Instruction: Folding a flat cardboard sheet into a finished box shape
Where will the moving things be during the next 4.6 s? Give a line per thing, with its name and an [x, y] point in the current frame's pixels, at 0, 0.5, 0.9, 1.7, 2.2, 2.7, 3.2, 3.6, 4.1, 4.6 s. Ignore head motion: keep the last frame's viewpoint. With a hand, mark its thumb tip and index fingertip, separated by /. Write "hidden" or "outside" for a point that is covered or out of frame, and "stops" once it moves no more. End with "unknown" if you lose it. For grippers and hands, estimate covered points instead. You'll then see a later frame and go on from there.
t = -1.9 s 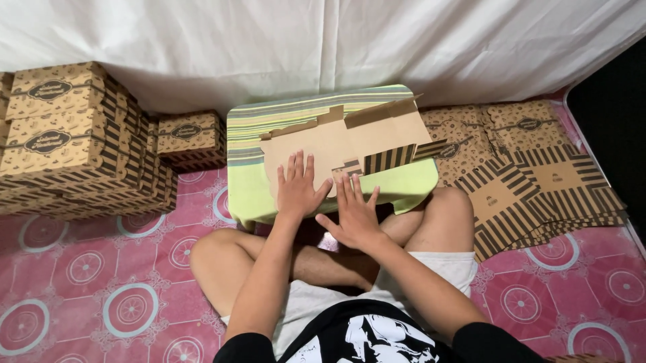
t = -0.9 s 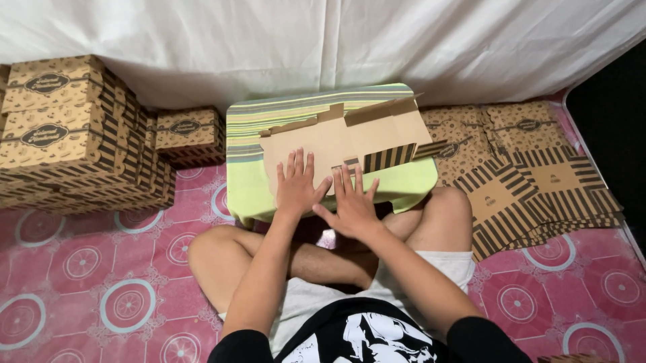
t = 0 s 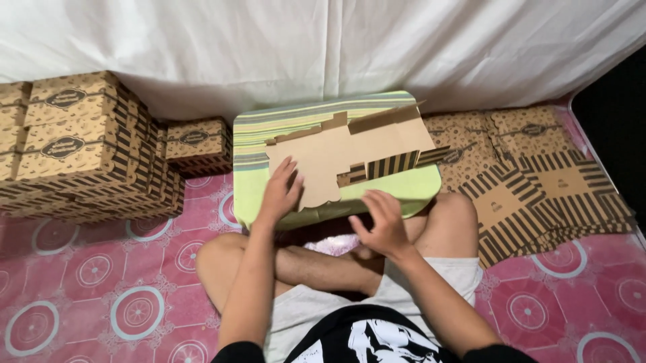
brown printed cardboard box blank: [351, 151] [354, 149] [356, 152] [364, 144] [367, 147] stops
left hand: [302, 181]/[298, 164] [294, 200]/[290, 181] [296, 205]/[290, 181] [303, 185]/[300, 183] [311, 182]/[304, 174] [313, 182]/[306, 174] [304, 184]/[308, 176] [303, 196]/[307, 176] [297, 184]/[307, 173] [304, 181]/[304, 176]
right hand: [348, 215]/[358, 195] [337, 205]/[354, 174] [384, 174]/[411, 149] [445, 155]/[464, 143] [363, 184]/[377, 157] [324, 200]/[359, 166] [304, 211]/[340, 172] [288, 225]/[320, 177] [276, 233]/[303, 182] [330, 203]/[344, 175]

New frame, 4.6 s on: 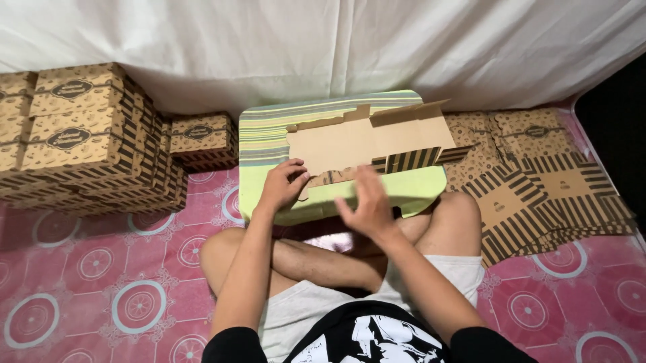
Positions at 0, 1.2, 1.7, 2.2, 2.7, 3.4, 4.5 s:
left hand: [306, 175]/[306, 170] [298, 176]/[304, 169] [304, 177]/[302, 167] [301, 175]/[302, 168] [294, 165]/[303, 168] [303, 177]/[299, 168] [308, 208]/[298, 169]
right hand: [333, 198]/[347, 169] [280, 225]/[308, 178] [326, 200]/[334, 179] [307, 205]/[337, 168] [278, 222]/[306, 176] [323, 199]/[347, 166] [430, 157]/[479, 135]

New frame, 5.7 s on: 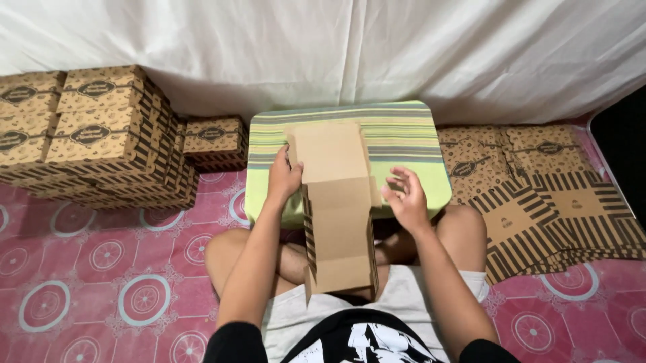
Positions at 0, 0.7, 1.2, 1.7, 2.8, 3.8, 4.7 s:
brown printed cardboard box blank: [336, 202] [338, 209] [340, 217] [340, 221] [348, 235] [358, 256] [358, 256]
left hand: [302, 166]/[287, 148] [294, 183]/[283, 148] [297, 172]/[288, 165] [299, 174]/[299, 163] [310, 190]/[307, 182] [367, 212]/[372, 208] [369, 206]/[364, 208]
right hand: [381, 189]/[395, 169] [394, 161]/[390, 140] [392, 167]/[387, 157] [391, 171]/[386, 167] [393, 183]/[389, 181] [373, 224]/[391, 206] [369, 218]/[384, 202]

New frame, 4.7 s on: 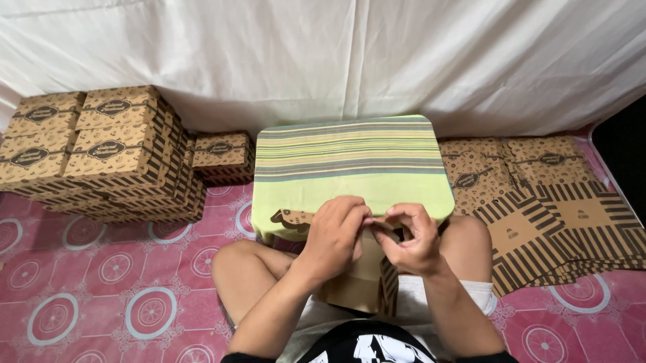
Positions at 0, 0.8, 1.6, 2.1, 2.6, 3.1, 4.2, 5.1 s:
left hand: [372, 215]/[368, 216] [364, 214]/[362, 213] [356, 212]/[351, 211] [343, 212]/[340, 212] [335, 213]/[331, 213] [319, 207]/[316, 210] [363, 230]/[370, 217] [354, 226]/[368, 215]
right hand: [373, 227]/[387, 211] [381, 227]/[400, 211] [388, 223]/[412, 206] [393, 224]/[417, 209] [400, 226]/[426, 209] [404, 224]/[430, 207] [372, 240]/[394, 222] [371, 238]/[393, 221]

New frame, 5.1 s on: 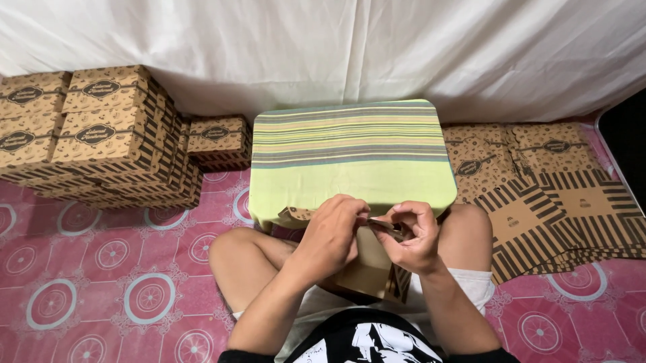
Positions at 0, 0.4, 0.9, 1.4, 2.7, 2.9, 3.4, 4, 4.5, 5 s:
brown printed cardboard box blank: [365, 257] [366, 254] [366, 251] [367, 250] [367, 241] [365, 239] [353, 230] [352, 235] [348, 237] [342, 234]
left hand: [355, 215]/[370, 204] [346, 216]/[361, 204] [337, 218]/[339, 201] [339, 215]/[338, 201] [318, 204]/[298, 178] [315, 202]/[291, 187] [333, 212]/[306, 187] [346, 218]/[332, 195] [341, 216]/[323, 194] [321, 214]/[300, 194]
right hand: [372, 227]/[395, 210] [381, 226]/[405, 207] [394, 224]/[422, 202] [400, 224]/[429, 202] [417, 216]/[447, 196] [415, 215]/[445, 194] [413, 200]/[436, 190] [357, 212]/[359, 213] [368, 205]/[371, 205] [379, 200]/[382, 201]

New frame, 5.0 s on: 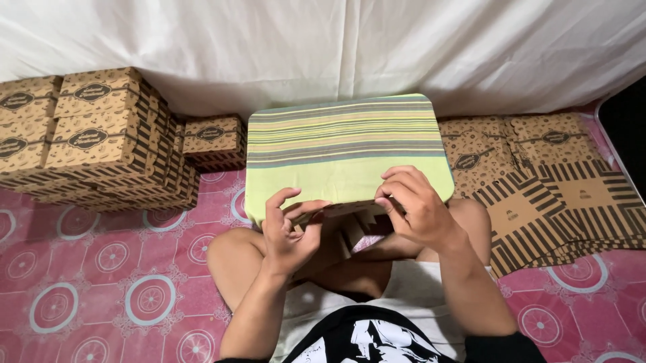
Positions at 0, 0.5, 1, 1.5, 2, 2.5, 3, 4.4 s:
brown printed cardboard box blank: [338, 232] [333, 228] [334, 226] [339, 226] [344, 238] [344, 235] [343, 229] [339, 166]
left hand: [317, 212]/[295, 192] [311, 206]/[286, 192] [307, 206]/[273, 193] [313, 206]/[279, 190] [340, 214]/[320, 194] [334, 213]/[319, 195] [323, 209]/[298, 193] [289, 125]/[252, 115]
right hand: [375, 196]/[378, 197] [379, 193]/[383, 192] [390, 189]/[394, 190] [397, 195]/[407, 196] [351, 209]/[351, 206] [356, 208]/[356, 206] [381, 200]/[382, 199] [392, 222]/[400, 201]

